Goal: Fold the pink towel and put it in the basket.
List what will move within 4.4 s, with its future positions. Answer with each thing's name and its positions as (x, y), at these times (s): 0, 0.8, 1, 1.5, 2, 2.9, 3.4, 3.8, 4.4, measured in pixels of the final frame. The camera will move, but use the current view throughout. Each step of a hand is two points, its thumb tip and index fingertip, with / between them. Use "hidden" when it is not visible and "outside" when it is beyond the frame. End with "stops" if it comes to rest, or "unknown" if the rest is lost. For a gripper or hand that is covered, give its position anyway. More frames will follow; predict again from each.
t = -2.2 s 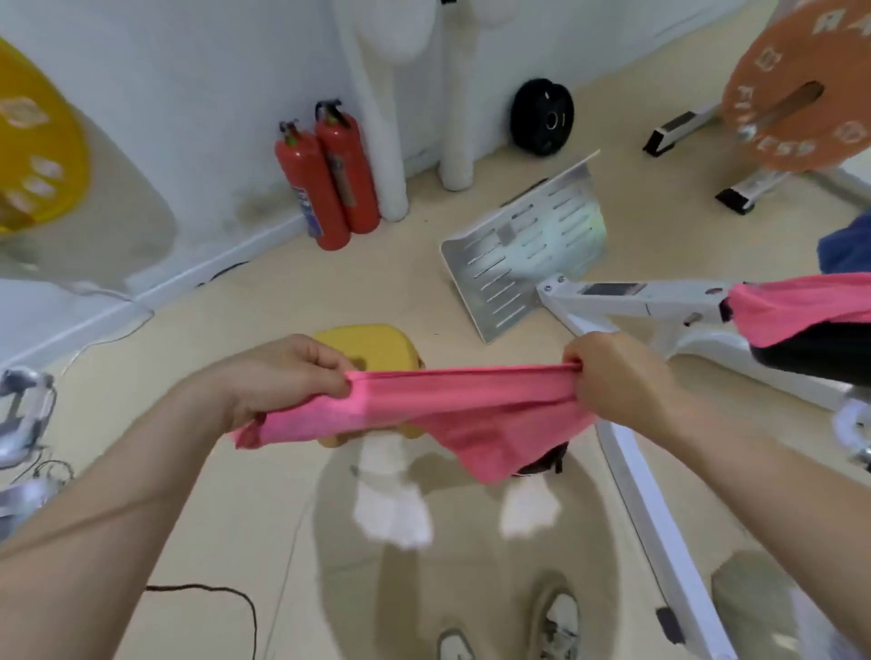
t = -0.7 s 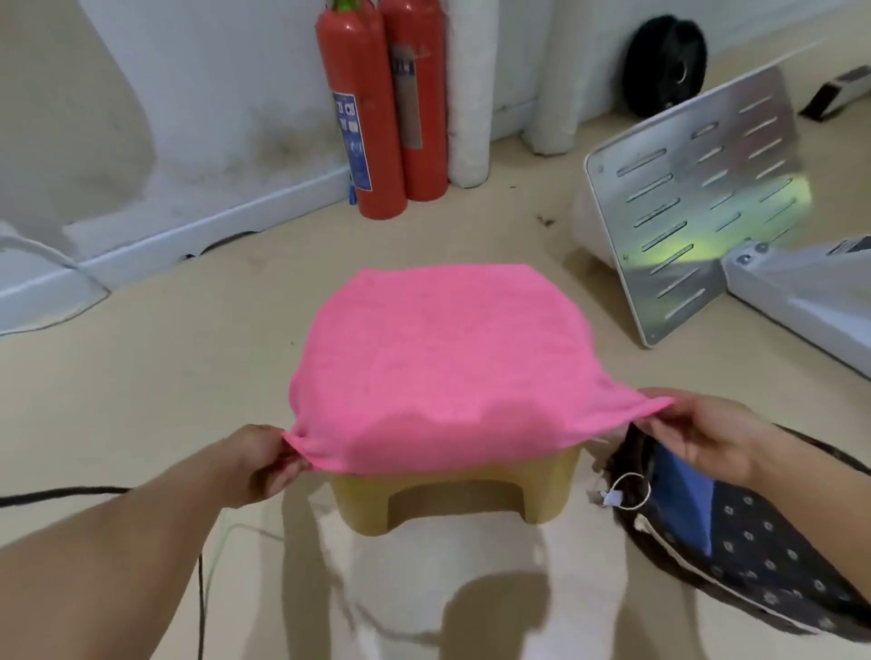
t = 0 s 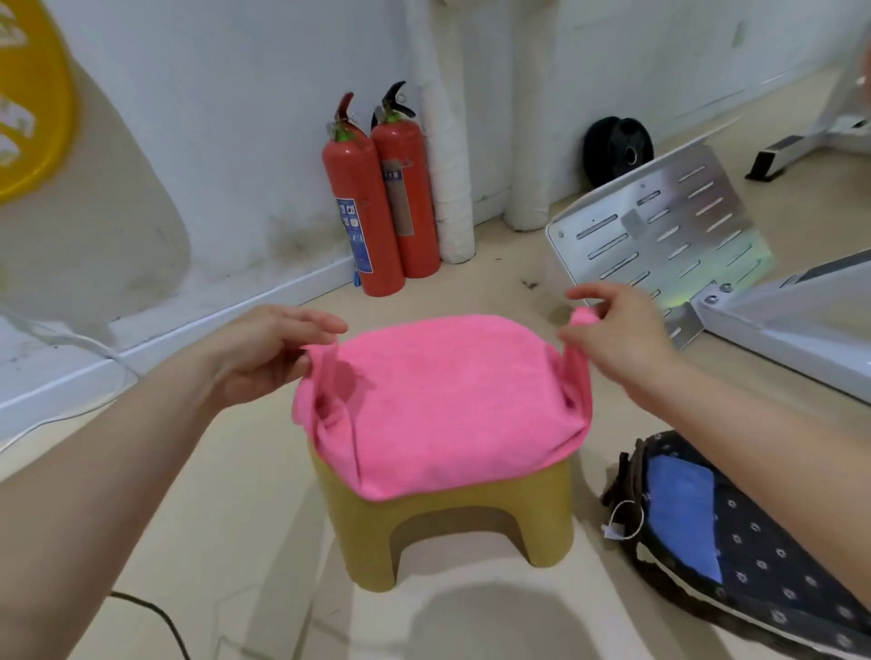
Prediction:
pink towel: (446, 401) (457, 417) (457, 417) (451, 419) (428, 329) (435, 168) (454, 330) (445, 380) (440, 427)
left hand: (334, 345)/(349, 331) (487, 320)/(480, 318) (479, 315)/(476, 310) (470, 323)/(468, 307) (342, 208)/(329, 202) (258, 37)/(248, 18) (320, 349)/(323, 373) (312, 438)/(321, 432) (297, 542)/(314, 548)
right hand: (555, 333)/(553, 296) (475, 321)/(481, 320) (477, 322)/(477, 322) (479, 319)/(452, 316) (572, 377)/(545, 364) (626, 10)/outside (613, 355)/(596, 343) (587, 419)/(580, 415) (588, 508)/(582, 495)

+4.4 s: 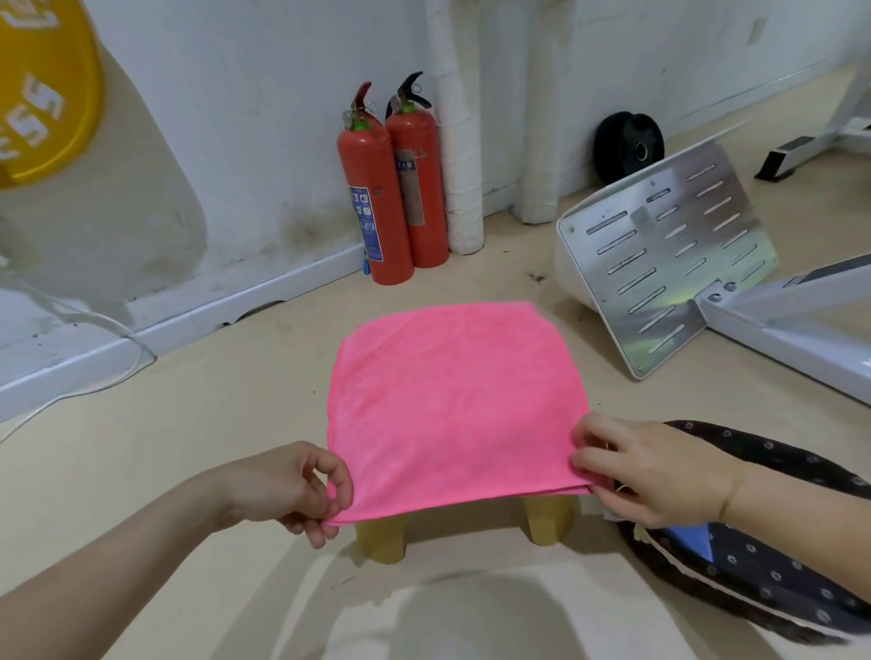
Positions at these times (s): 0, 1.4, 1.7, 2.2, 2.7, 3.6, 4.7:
pink towel: (456, 408) (457, 405) (457, 402) (456, 403) (458, 398) (461, 396) (500, 378)
left hand: (322, 509)/(339, 515) (350, 314)/(355, 303) (351, 316)/(358, 307) (351, 322)/(364, 315) (350, 325)/(364, 319) (359, 313)/(360, 284) (504, 248)/(508, 240)
right hand: (592, 487)/(586, 475) (527, 296)/(514, 277) (529, 313)/(510, 305) (527, 310)/(533, 301) (532, 292)/(532, 283) (531, 277)/(523, 276) (492, 267)/(463, 249)

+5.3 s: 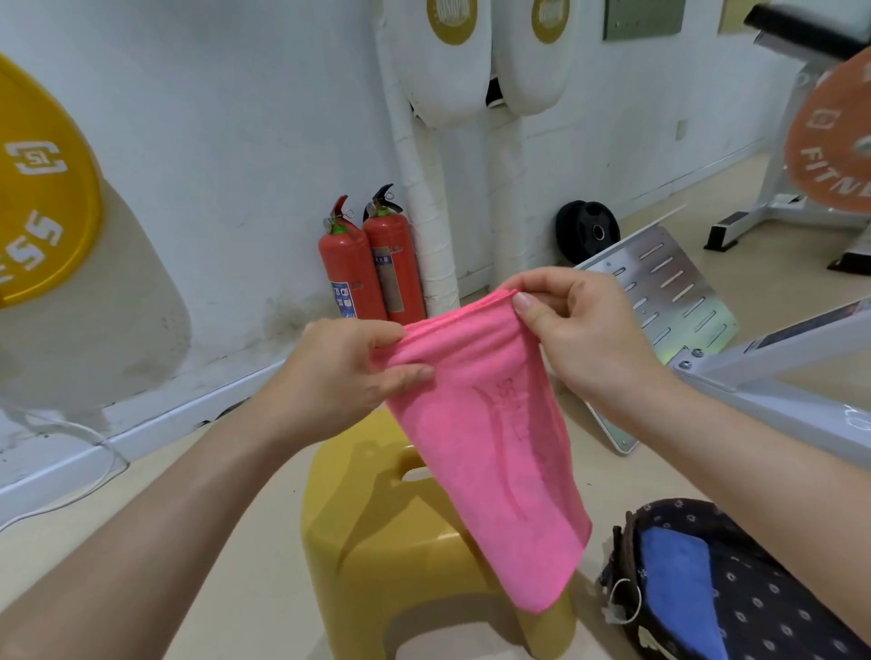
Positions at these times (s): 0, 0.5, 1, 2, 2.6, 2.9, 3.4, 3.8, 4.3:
pink towel: (497, 435) (498, 444) (465, 454) (437, 472) (405, 357) (419, 451) (413, 463) (398, 480) (408, 483)
left hand: (445, 367)/(408, 368) (452, 365)/(409, 374) (469, 355)/(481, 365) (319, 457)/(343, 445) (278, 403)/(293, 364) (288, 511)/(312, 498) (319, 488)/(327, 465) (306, 514)/(320, 496) (344, 467)/(347, 410)
right hand: (510, 301)/(487, 293) (507, 298)/(485, 281) (471, 420)/(439, 387) (518, 422)/(522, 423) (525, 358)/(516, 341) (558, 452)/(533, 459) (456, 484)/(440, 445) (472, 461)/(450, 425) (368, 443)/(379, 424)

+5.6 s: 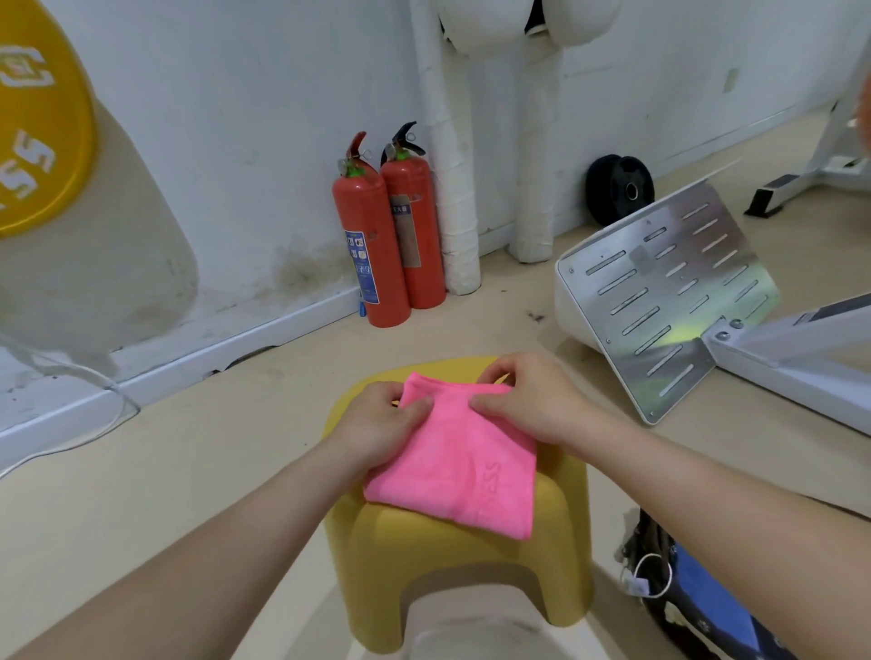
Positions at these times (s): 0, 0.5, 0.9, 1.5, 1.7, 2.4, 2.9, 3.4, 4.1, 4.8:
pink towel: (456, 456) (461, 454) (464, 461) (461, 450) (464, 316) (488, 436) (482, 429) (490, 449) (500, 435) (486, 437)
left hand: (428, 396)/(426, 415) (425, 390)/(411, 380) (441, 401)/(441, 395) (412, 402)/(435, 376) (406, 326)/(438, 311) (462, 497)/(476, 457) (457, 491)/(448, 498) (462, 498)/(474, 478) (458, 400)/(444, 415) (455, 413)/(450, 409)
right hand: (470, 395)/(475, 385) (482, 378)/(486, 385) (471, 404)/(500, 415) (482, 421)/(489, 396) (503, 324)/(501, 308) (538, 480)/(520, 466) (531, 478)/(517, 476) (521, 502)/(517, 485) (512, 414)/(514, 412) (513, 428)/(517, 428)

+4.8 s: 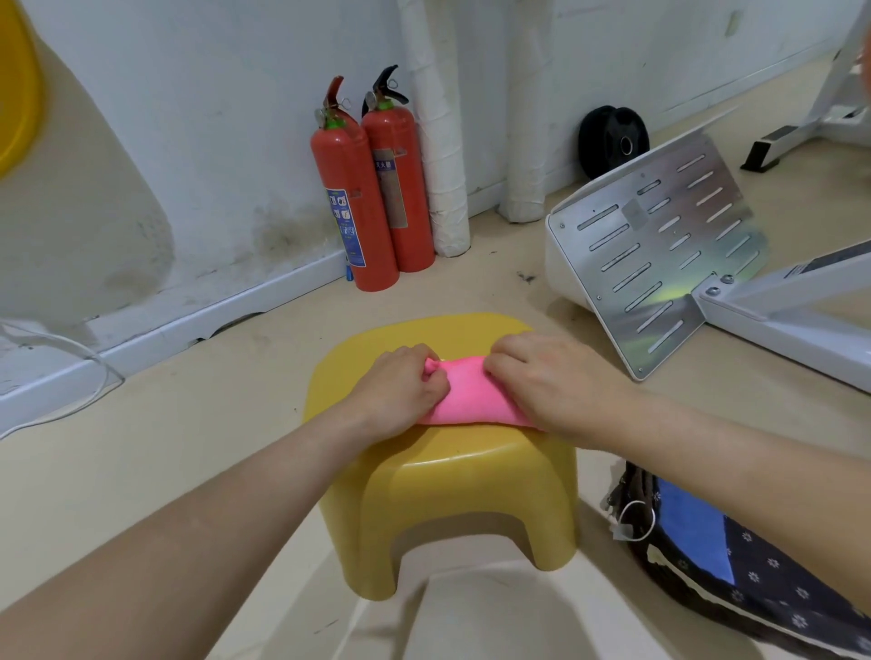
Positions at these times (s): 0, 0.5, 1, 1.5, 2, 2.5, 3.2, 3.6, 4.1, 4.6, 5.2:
pink towel: (472, 392) (488, 390) (505, 332) (684, 364) (870, 521) (774, 531) (770, 530) (757, 531) (763, 525) (773, 530) (773, 530)
left hand: (441, 369)/(437, 365) (448, 415)/(466, 384) (473, 349)/(464, 344) (675, 421)/(674, 419) (850, 583)/(833, 563) (779, 546)/(766, 528) (784, 577)/(748, 507) (751, 560)/(735, 488) (762, 573)/(736, 491) (750, 502)/(800, 512) unknown
right hand: (500, 381)/(504, 381) (532, 418)/(490, 360) (541, 286)/(528, 294) (695, 316)/(679, 300) outside/(851, 460) (770, 504)/(766, 488) (779, 562)/(754, 485) (753, 594)/(751, 485) (776, 579)/(747, 541) outside/(839, 504) unknown

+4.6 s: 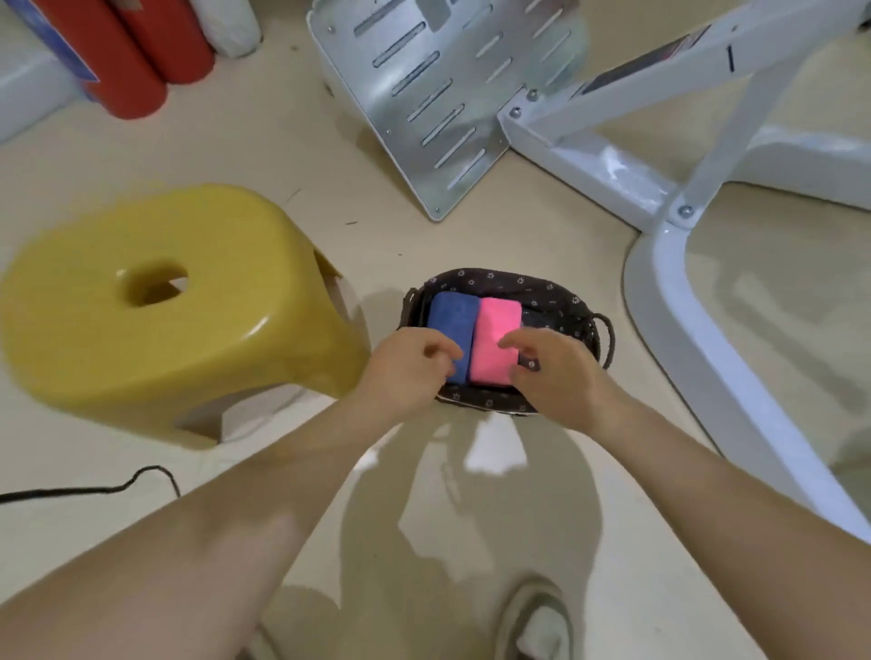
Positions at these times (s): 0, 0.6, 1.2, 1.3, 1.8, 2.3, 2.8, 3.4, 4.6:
pink towel: hidden outside outside outside outside hidden hidden hidden (219, 286)

